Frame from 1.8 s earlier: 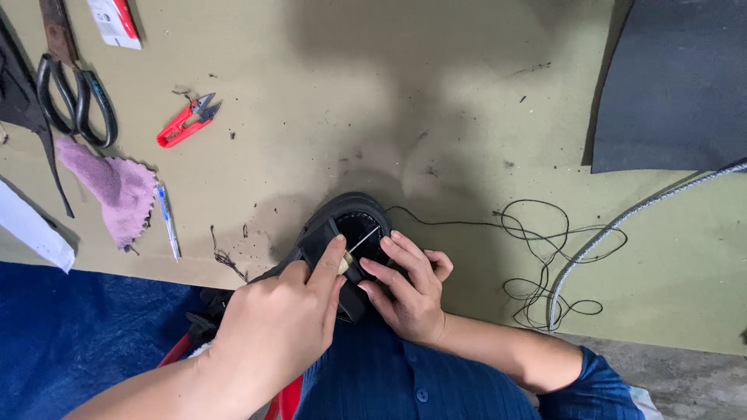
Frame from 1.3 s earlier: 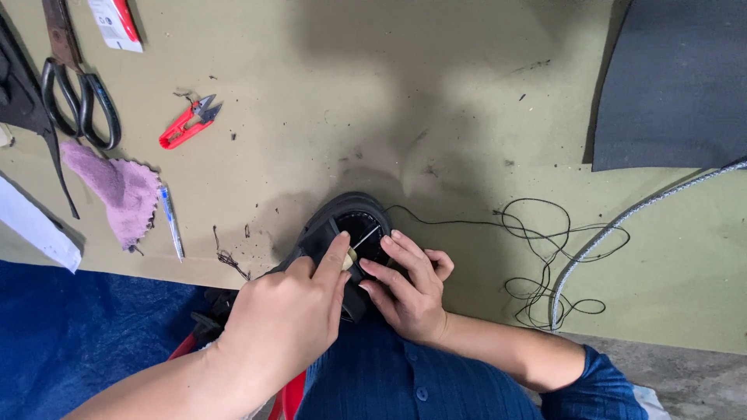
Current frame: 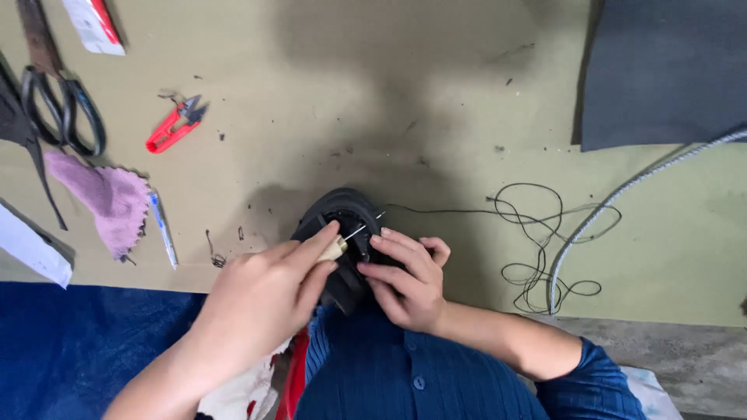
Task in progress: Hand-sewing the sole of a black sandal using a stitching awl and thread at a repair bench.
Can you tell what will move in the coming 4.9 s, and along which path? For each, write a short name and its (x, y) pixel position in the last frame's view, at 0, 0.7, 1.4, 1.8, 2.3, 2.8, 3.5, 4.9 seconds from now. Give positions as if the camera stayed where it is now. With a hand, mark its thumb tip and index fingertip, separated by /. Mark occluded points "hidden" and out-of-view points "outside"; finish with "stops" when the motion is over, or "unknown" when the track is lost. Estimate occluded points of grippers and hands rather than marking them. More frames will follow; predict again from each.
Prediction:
black cross-strap sandal: (341, 257) (207, 417) outside outside outside outside outside (131, 371)
wooden-handled stitching awl: (340, 244) outside outside outside outside outside (139, 401) (150, 353)
long black thread: (525, 222) (361, 276) (301, 336) (286, 297) (324, 290) (299, 296) outside hidden
left hand: (327, 270)/(334, 224) outside/(136, 419) outside outside outside outside outside/(110, 384) (162, 391)/(159, 328)
right hand: (374, 272)/(363, 268) (329, 386)/(321, 384) outside outside outside outside outside (95, 351)/(58, 340)

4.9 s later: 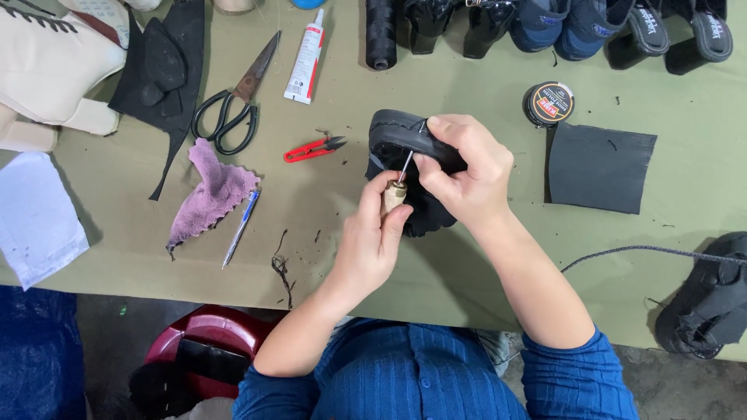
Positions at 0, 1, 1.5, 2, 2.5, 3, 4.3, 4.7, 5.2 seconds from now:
black cross-strap sandal: (414, 175) (419, 175) (420, 173) (414, 176) (416, 171) (435, 167) (437, 178) stops
wooden-handled stitching awl: (398, 188) (401, 202) (400, 207) (396, 210) (392, 210) (397, 206) (400, 214) (403, 219) (404, 220)
long black thread: hidden hidden (433, 124) (443, 118) (453, 113) (462, 108) (464, 126) stops
left hand: (402, 208)/(400, 181) (396, 215)/(410, 193) (388, 217)/(419, 201) (391, 219)/(408, 200) (398, 226)/(402, 200) (405, 222)/(397, 198) (393, 223)/(409, 199) (397, 227)/(413, 203) (398, 228)/(414, 204)
right hand: (421, 149)/(433, 127) (422, 155)/(438, 131) (422, 153)/(438, 129) (416, 153)/(433, 127) (430, 142)/(442, 118) (453, 139)/(465, 116) (450, 158)/(465, 135) stops

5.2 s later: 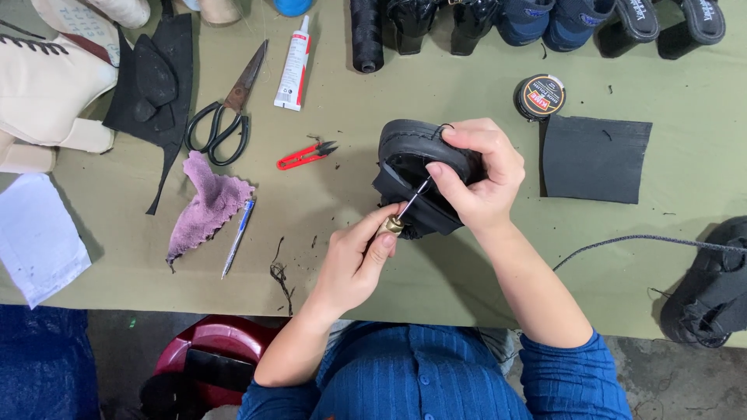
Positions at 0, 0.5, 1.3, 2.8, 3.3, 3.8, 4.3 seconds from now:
black cross-strap sandal: (423, 182) (423, 183) (421, 184) (420, 241) (446, 227) (452, 227) (462, 226)
wooden-handled stitching awl: (394, 224) (394, 226) (392, 227) (407, 182) (444, 196) (447, 194) (473, 193)
long black thread: (445, 127) (444, 129) (443, 131) (538, 269) (510, 218) (526, 241) (542, 265)
left hand: (388, 233)/(404, 208) (389, 235)/(405, 209) (387, 238)/(402, 211) (425, 188)/(427, 171) (444, 209)/(440, 169) (454, 202)/(450, 180) (468, 198)/(475, 185)
right hand: (432, 160)/(447, 136) (440, 164)/(447, 139) (433, 165)/(445, 139) (477, 211)/(467, 213) (538, 201)/(527, 218) (602, 233)/(591, 248) (516, 234)/(511, 228)

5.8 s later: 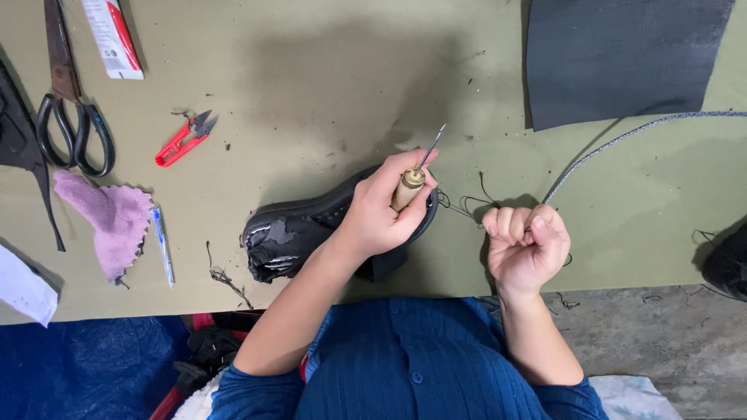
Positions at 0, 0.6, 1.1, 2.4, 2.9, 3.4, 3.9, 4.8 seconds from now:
black cross-strap sandal: (336, 225) (340, 221) (353, 229) (313, 294) (219, 337) (233, 344) (229, 349) (233, 355)
wooden-handled stitching awl: (412, 178) (435, 183) (418, 190) (146, 301) (22, 288) (52, 295) (24, 343) (25, 353)
long black thread: (469, 205) (500, 232) (501, 214) (522, 264) (513, 287) (514, 297) (501, 293) (502, 293)
left hand: (428, 187)/(433, 153) (432, 183)/(446, 162) (435, 202)/(436, 174) (216, 297)/(154, 274) (104, 284)/(33, 260) (128, 294)/(63, 266) (103, 343)/(49, 317) (106, 353)/(56, 329)
right hand: (536, 224)/(533, 243) (566, 244)/(563, 262) (490, 245)/(483, 234) (381, 294)/(360, 255) (308, 333)/(271, 293) (316, 357)/(281, 293) (292, 357)/(289, 279) (292, 355)/(291, 290)

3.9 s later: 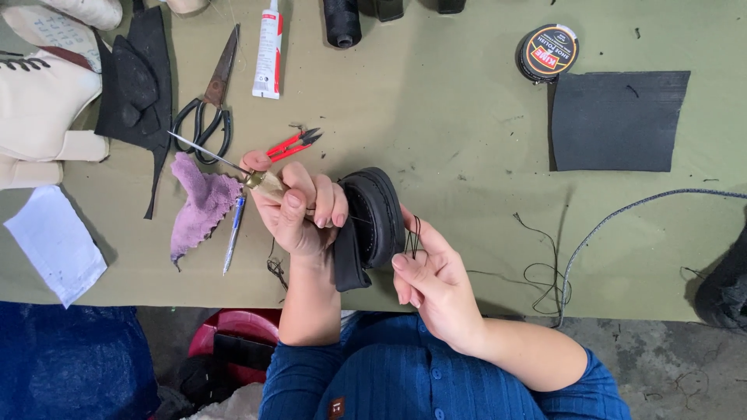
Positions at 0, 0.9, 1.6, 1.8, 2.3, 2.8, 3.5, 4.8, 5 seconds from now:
black cross-strap sandal: (366, 226) (367, 232) (402, 195) (405, 192) (394, 183) (409, 186) (408, 204) (405, 204) (401, 205)
wooden-handled stitching awl: (253, 180) (253, 186) (403, 154) (410, 150) (298, 153) (355, 219) (365, 256) (404, 255) (404, 255)
long black thread: (535, 274) (535, 276) (534, 262) (477, 274) (543, 252) (561, 249) stops
left hand: (296, 195)/(270, 170) (297, 201)/(271, 179) (412, 160)/(407, 136) (414, 161)/(416, 135) (318, 154)/(309, 139) (356, 233)/(359, 216) (362, 264)/(371, 246) (403, 259)/(417, 247) (402, 258)/(416, 246)
right hand: (395, 259)/(394, 210) (392, 261)/(393, 218) (462, 191)/(459, 165) (478, 189)/(480, 160) (663, 242)/(654, 235) (674, 282)/(661, 281) (425, 237)/(461, 196) (443, 189)/(446, 170) (440, 185)/(441, 175)

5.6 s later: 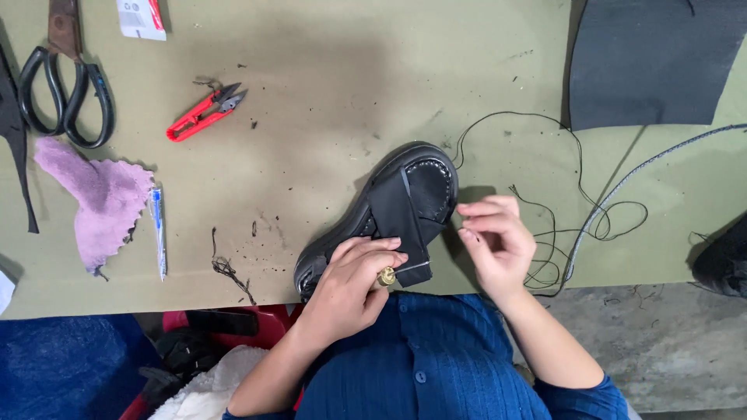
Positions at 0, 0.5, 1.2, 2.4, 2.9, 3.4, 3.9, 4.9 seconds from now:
black cross-strap sandal: (379, 219) (383, 220) (385, 223) (392, 223) stops
right hand: (461, 225)/(462, 227) (448, 230)/(449, 229) (451, 233)/(454, 233) (506, 194)/(504, 196) (507, 194)/(505, 196) (514, 195)/(513, 198) (482, 234)/(483, 238) (501, 228)/(499, 230)

